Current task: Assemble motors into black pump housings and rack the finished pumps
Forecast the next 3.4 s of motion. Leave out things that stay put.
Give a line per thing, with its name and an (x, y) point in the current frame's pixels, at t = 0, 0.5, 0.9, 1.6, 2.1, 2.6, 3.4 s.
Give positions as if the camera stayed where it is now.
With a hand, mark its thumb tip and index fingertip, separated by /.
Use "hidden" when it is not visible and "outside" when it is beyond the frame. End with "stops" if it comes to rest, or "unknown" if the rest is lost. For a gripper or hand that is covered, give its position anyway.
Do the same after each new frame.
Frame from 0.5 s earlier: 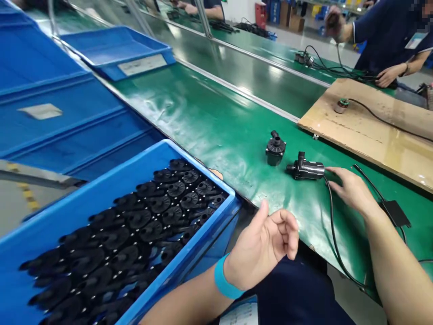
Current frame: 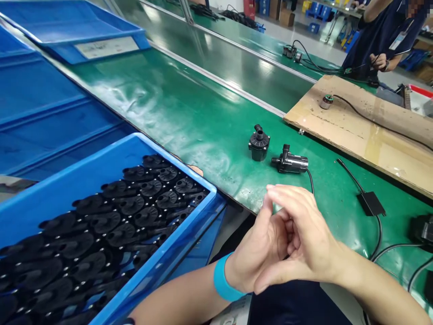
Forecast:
black pump housing: (258, 144) (258, 144) (258, 144) (258, 144) (253, 149) (238, 164) (279, 236)
motor with green circuit board and cable: (327, 101) (327, 101) (327, 101) (327, 101) (327, 100) (314, 118) (295, 246)
left hand: (269, 191)/(306, 217) (284, 197)/(310, 222) (284, 197)/(308, 210) (288, 186)/(283, 179) (260, 153)/(256, 138) (228, 139)/(242, 143) (275, 209)/(285, 230)
right hand: (251, 286)/(268, 192) (253, 293)/(271, 248) (268, 233)/(283, 242) (297, 179)/(283, 183) (326, 100)/(335, 94) (312, 129)/(320, 109) (306, 273)/(284, 226)

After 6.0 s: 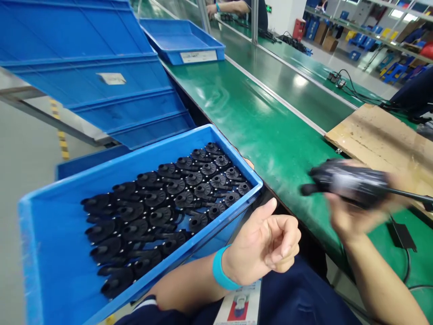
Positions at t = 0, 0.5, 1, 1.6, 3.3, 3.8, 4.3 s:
black pump housing: hidden hidden (300, 190) (308, 177) stops
left hand: (277, 195)/(280, 251) (246, 180)/(267, 243) (265, 177)/(279, 236) (350, 209)/(359, 252) (369, 241)/(376, 264) (368, 241)/(376, 263) (361, 235)/(372, 258)

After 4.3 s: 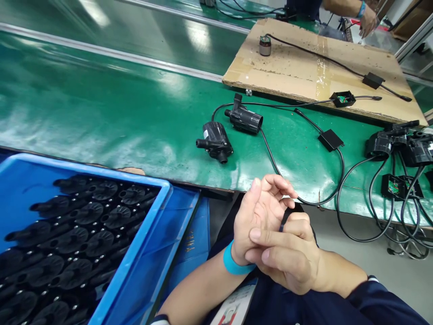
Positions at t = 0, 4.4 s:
right hand: (258, 253)/(250, 256) (319, 170)/(327, 169)

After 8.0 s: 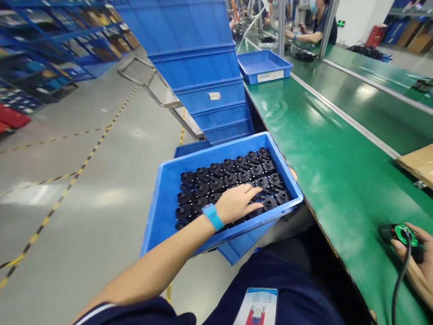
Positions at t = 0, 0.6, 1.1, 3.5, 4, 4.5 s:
motor with green circuit board and cable: hidden (401, 237) (413, 237) hidden hidden hidden
black pump housing: (268, 202) (271, 197) (332, 170) outside outside hidden
black pump housing: (281, 197) (283, 192) (353, 163) (362, 158) stops
left hand: (259, 205)/(259, 192) (279, 191)/(278, 186) (356, 159)/(349, 152) outside/(336, 310) outside/(341, 308) outside/(351, 310)

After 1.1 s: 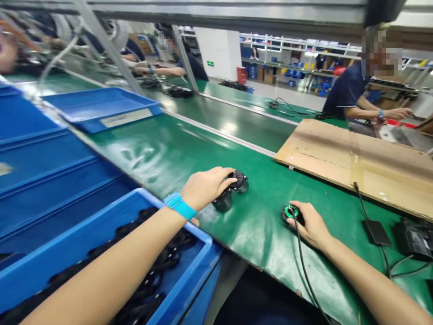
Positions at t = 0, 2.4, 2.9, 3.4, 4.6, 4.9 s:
black pump housing: (223, 198) (307, 224) (319, 223) (332, 222) (300, 210) (300, 210)
black pump housing: (238, 181) (251, 170) (251, 170) (251, 170) (251, 170) (246, 168)
left hand: (235, 178)/(233, 173) outside outside outside (254, 174)/(262, 167) (249, 172)/(252, 164)
right hand: (289, 220)/(290, 205) (298, 252)/(323, 192) unknown

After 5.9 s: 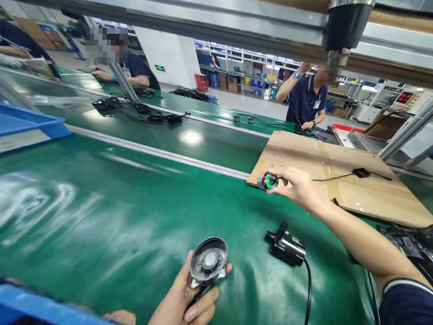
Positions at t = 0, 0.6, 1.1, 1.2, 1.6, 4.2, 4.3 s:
black pump housing: (208, 262) outside outside outside (243, 305) hidden (222, 305)
motor with green circuit board and cable: (268, 181) outside outside outside (243, 304) hidden (219, 311)
left hand: (199, 246)/(219, 259) outside (231, 319)/outside outside/(238, 318) outside/(241, 266) (123, 290)/(152, 280) (128, 289)/(158, 276)
right hand: (269, 190)/(270, 171) outside outside outside outside/(243, 271) unknown

